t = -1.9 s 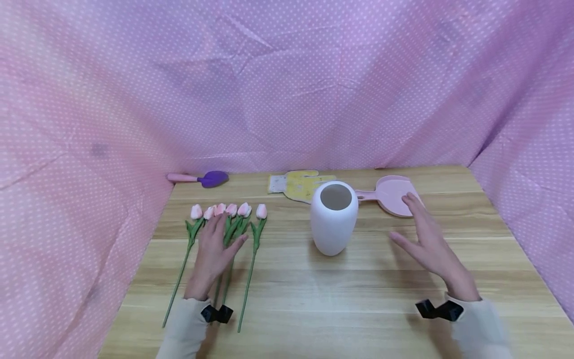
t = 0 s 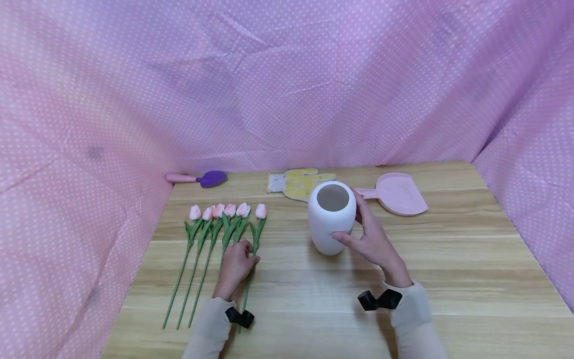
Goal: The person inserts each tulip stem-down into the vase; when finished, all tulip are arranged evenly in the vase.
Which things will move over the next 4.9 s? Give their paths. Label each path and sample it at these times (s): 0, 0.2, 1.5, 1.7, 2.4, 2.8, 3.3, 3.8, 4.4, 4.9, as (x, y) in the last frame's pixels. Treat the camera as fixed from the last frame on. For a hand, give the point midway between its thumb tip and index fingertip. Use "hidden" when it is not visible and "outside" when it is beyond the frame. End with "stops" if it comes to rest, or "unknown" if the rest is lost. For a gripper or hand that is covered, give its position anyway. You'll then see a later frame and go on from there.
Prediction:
pink tulip with green stem: (256, 248) (256, 248) (251, 247) (249, 246) (241, 246) (238, 246) (229, 244) (223, 243) (213, 235) (207, 228)
left hand: (253, 258) (252, 258) (249, 252) (247, 252) (242, 252) (239, 249) (231, 245) (222, 241) (213, 227) (208, 223)

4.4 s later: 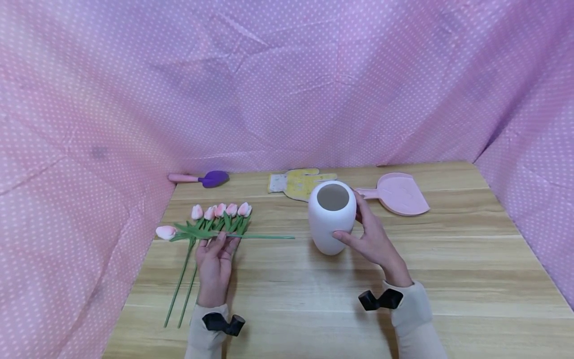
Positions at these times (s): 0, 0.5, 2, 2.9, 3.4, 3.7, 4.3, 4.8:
pink tulip with green stem: (214, 234) (208, 227) (223, 188) (263, 180) (274, 174) (284, 167) (316, 165) (331, 177)
left hand: (214, 226) (210, 222) (232, 186) (273, 179) (282, 174) (294, 172) (322, 175) (333, 181)

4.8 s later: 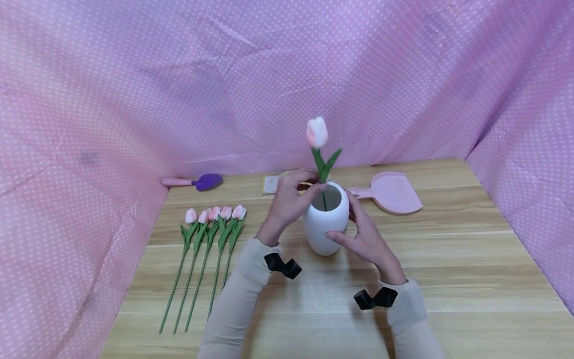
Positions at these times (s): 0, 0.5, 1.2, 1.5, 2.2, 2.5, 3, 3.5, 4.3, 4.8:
pink tulip with green stem: (323, 177) (328, 191) stops
left hand: (325, 182) (327, 182) (277, 177) (244, 180) (221, 213) (220, 228) (227, 245) (229, 258) (233, 260) (238, 259)

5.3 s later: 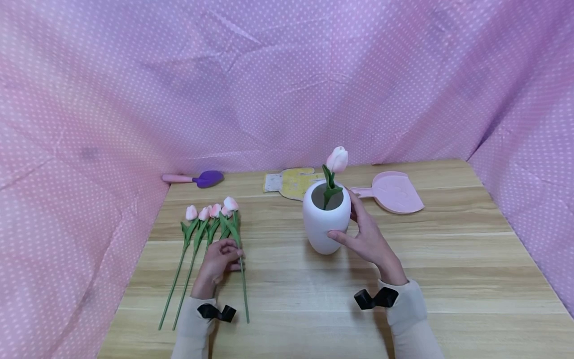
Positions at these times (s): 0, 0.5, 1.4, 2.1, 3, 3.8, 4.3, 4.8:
pink tulip with green stem: (239, 244) (234, 243) (219, 237) (203, 231) (202, 208) (221, 186) (239, 181) (262, 180)
left hand: (237, 252) (233, 249) (216, 237) (202, 226) (199, 206) (225, 182) (245, 179) (279, 184)

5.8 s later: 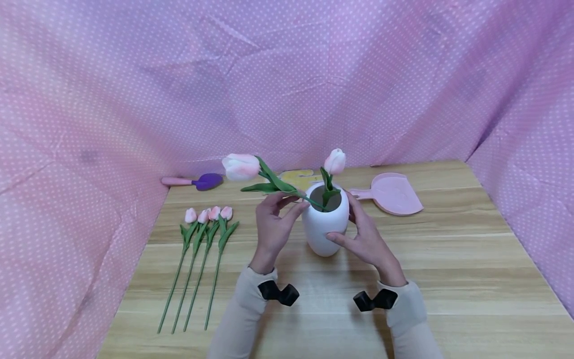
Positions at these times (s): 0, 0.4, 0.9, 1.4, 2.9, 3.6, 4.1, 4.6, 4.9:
pink tulip with green stem: (290, 190) (299, 192) (300, 193) (312, 197) (332, 201) stops
left hand: (302, 196) (294, 197) (297, 194) (304, 197) (238, 193) (211, 209) (209, 227) (212, 241) (215, 247)

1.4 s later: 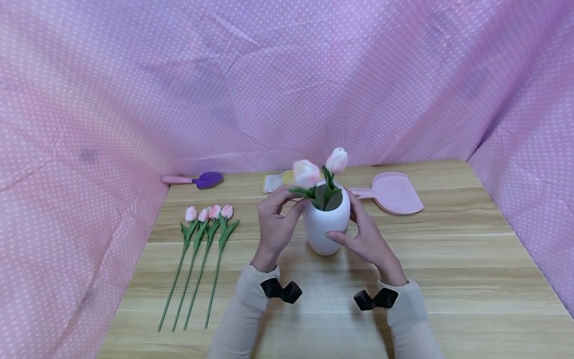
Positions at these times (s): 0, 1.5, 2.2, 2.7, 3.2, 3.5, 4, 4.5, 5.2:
pink tulip with green stem: (313, 195) (333, 200) stops
left hand: (306, 196) (238, 191) (212, 208) (210, 225) (212, 239) (216, 245) (221, 254) (221, 258) (224, 259)

